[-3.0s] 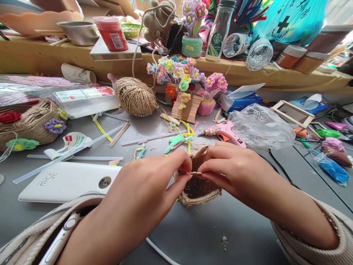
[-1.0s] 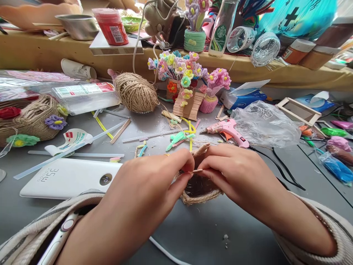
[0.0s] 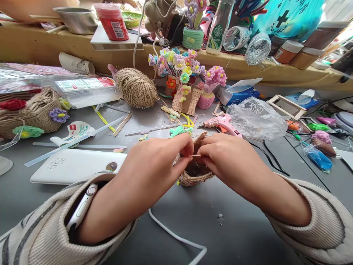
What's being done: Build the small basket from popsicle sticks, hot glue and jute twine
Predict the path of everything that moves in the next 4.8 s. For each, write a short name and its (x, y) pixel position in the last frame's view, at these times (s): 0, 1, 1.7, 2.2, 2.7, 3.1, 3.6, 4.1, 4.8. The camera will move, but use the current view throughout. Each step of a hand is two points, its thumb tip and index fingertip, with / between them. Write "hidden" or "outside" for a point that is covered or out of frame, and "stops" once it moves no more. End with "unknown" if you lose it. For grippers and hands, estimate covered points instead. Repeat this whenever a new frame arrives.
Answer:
left hand: (187, 157)/(187, 158) (189, 157)/(189, 152) (187, 155)/(186, 157) (188, 156)/(187, 160) (187, 156)/(186, 160) (187, 156)/(187, 158) (188, 156)/(187, 159) (188, 156)/(188, 159) (194, 157)/(196, 156)

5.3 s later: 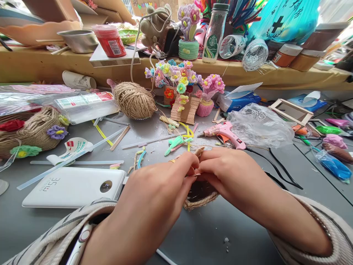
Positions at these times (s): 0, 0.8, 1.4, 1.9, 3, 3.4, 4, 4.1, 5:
left hand: (191, 175)/(194, 176) (192, 175)/(194, 176) (191, 175)/(195, 176) (189, 176)/(193, 177) (188, 179)/(193, 178) (187, 177)/(192, 177) (182, 182)/(190, 179) (177, 179)/(184, 173) (174, 167)/(172, 167)
right hand: (202, 172)/(197, 183) (199, 172)/(196, 180) (199, 174)/(197, 182) (198, 173)/(196, 182) (204, 174)/(200, 184) (202, 175)/(199, 183) (202, 175)/(196, 181) (202, 173)/(196, 181) (247, 146)/(239, 149)

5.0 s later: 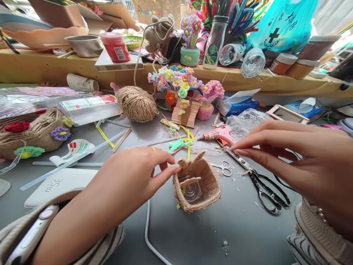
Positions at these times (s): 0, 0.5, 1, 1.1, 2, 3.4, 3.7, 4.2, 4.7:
small jute-wrapped basket: (197, 185) (201, 201) (205, 216) (205, 216) (203, 212) (199, 189) stops
left hand: (176, 169)/(174, 169) (178, 187)/(176, 190) (171, 208)/(180, 205) (171, 207)/(180, 204) (180, 200)/(182, 203) (183, 172)/(178, 168) (191, 179)/(193, 164) (167, 178)/(184, 176) (171, 180)/(172, 189)
right hand: (245, 151)/(238, 153) (242, 146)/(235, 148) (240, 148)/(233, 150) (241, 148)/(235, 150) (225, 214)/(215, 212) (207, 179)/(205, 186) (204, 182)/(202, 187) (230, 131)/(226, 131) (209, 124)/(210, 118)

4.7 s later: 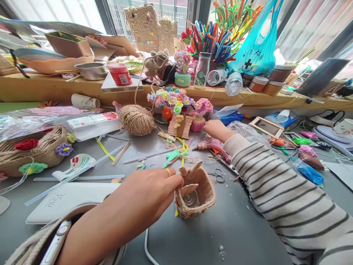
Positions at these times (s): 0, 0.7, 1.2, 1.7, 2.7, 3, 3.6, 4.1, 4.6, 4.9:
wooden popsicle stick: hidden hidden (211, 123) (216, 160) hidden hidden hidden hidden hidden hidden
left hand: (169, 187)/(171, 196) (174, 182)/(177, 184) (177, 177)/(185, 173) (192, 182)/(193, 169) (192, 185)/(200, 170) (193, 186)/(200, 172) (192, 186)/(199, 175) stops
right hand: (203, 135)/(203, 130) (205, 136)/(203, 131) (214, 121)/(214, 122) (231, 160)/(230, 157) (206, 182)/(204, 185) (202, 183)/(202, 188) (202, 183)/(201, 190) (204, 180)/(204, 186) (204, 182)/(204, 189) (206, 182)/(204, 189)

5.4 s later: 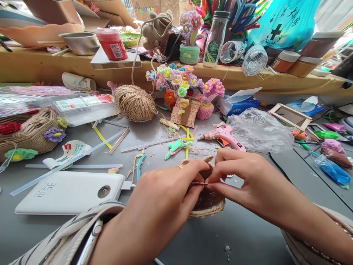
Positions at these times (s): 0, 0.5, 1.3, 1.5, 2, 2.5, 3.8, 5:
small jute-wrapped basket: (205, 194) (206, 194) (206, 193) (207, 192) (207, 191) (202, 192) (198, 192) (198, 192)
wooden popsicle stick: hidden hidden hidden hidden hidden hidden (236, 161) (179, 98)
left hand: (200, 186)/(209, 177) (199, 188)/(208, 183) (196, 186)/(209, 182) (200, 181)/(209, 184) (200, 181)/(210, 177) (181, 182)/(195, 172) (207, 160)/(205, 146) (158, 108)/(156, 111)
right hand: (214, 183)/(215, 193) (210, 184)/(212, 192) (211, 183)/(213, 191) (211, 182)/(213, 190) (212, 178)/(214, 188) (212, 180)/(210, 185) (267, 146)/(265, 147) (225, 141)/(228, 137)

